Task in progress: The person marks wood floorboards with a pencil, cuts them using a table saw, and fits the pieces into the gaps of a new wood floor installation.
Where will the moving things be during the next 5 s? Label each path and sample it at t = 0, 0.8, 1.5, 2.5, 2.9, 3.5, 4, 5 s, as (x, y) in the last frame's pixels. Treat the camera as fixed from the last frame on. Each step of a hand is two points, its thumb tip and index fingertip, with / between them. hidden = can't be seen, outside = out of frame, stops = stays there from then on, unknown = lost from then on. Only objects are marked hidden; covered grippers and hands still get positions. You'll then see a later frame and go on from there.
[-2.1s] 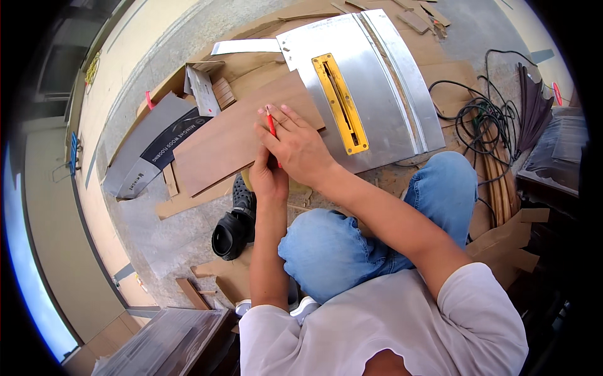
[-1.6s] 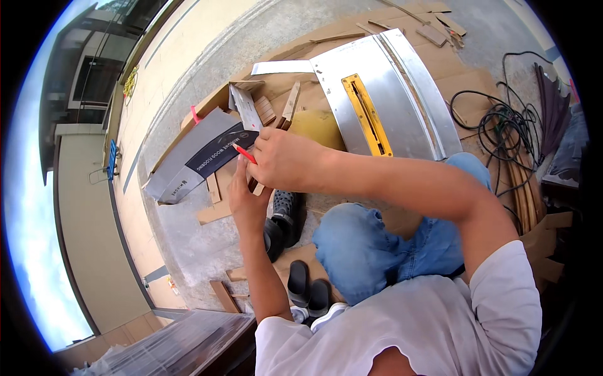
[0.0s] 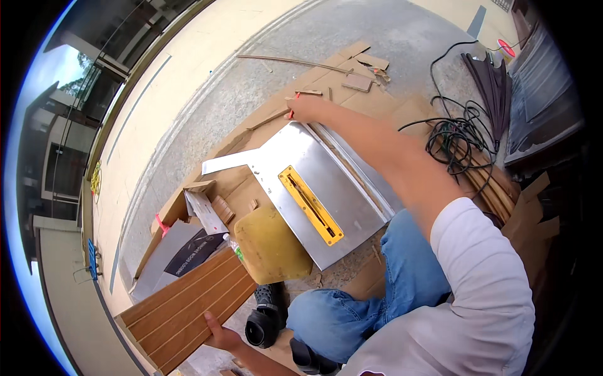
short brown wooden floorboard: (188, 308) (205, 223) (263, 247) hidden hidden hidden hidden hidden
left hand: (205, 312)/(188, 311) (209, 229)/(195, 225) (139, 315)/(181, 289) unknown
right hand: (288, 118)/(294, 111) (285, 119)/(297, 117) (511, 313)/(505, 297) unknown

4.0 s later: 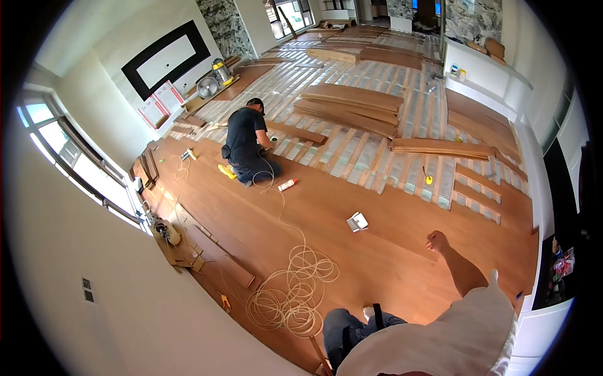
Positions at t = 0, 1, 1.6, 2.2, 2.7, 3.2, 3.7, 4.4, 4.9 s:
short brown wooden floorboard: (320, 357) (244, 265) (215, 234) (166, 212) (157, 200) (146, 192) (144, 148) (140, 154) (138, 158)
cream glue bottle: (192, 156) (192, 156) (192, 156) (192, 156) (192, 156) (192, 156) (191, 157) (185, 146) (168, 135)
left hand: (309, 331)/(322, 333) (243, 267)/(252, 269) (208, 241)/(217, 242) (162, 211)/(170, 214) (157, 200)/(162, 200) (148, 190)/(150, 190) (162, 160)/(162, 162) (166, 150)/(166, 153) (150, 149)/(149, 150)
right hand: (426, 237)/(429, 241) (325, 175)/(326, 177) (275, 177)/(276, 178) (225, 172)/(226, 173) (185, 141)/(189, 145) (185, 150)/(184, 150) (190, 159)/(193, 159) (185, 148)/(186, 150) (168, 134)/(168, 137)

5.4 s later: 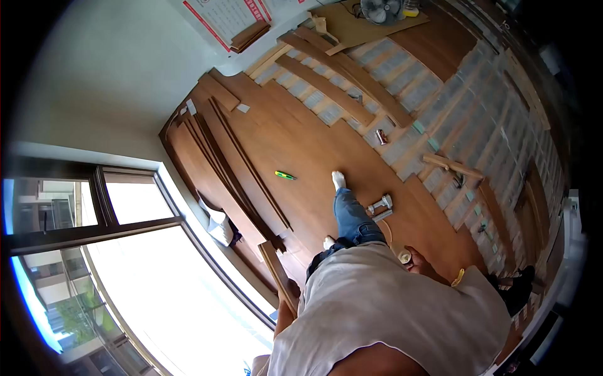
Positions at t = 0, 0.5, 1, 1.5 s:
short brown wooden floorboard: (279, 276) (283, 238) (231, 154) (219, 80)
cream glue bottle: (405, 257) (383, 85) (337, 58) (306, 92)
left hand: (288, 276)/(294, 282) (282, 240)/(291, 246) (229, 149)/(236, 156) (219, 70)/(218, 80)
right hand: (411, 243)/(405, 249) (397, 89)/(382, 93) (346, 52)/(343, 60) (313, 92)/(313, 106)

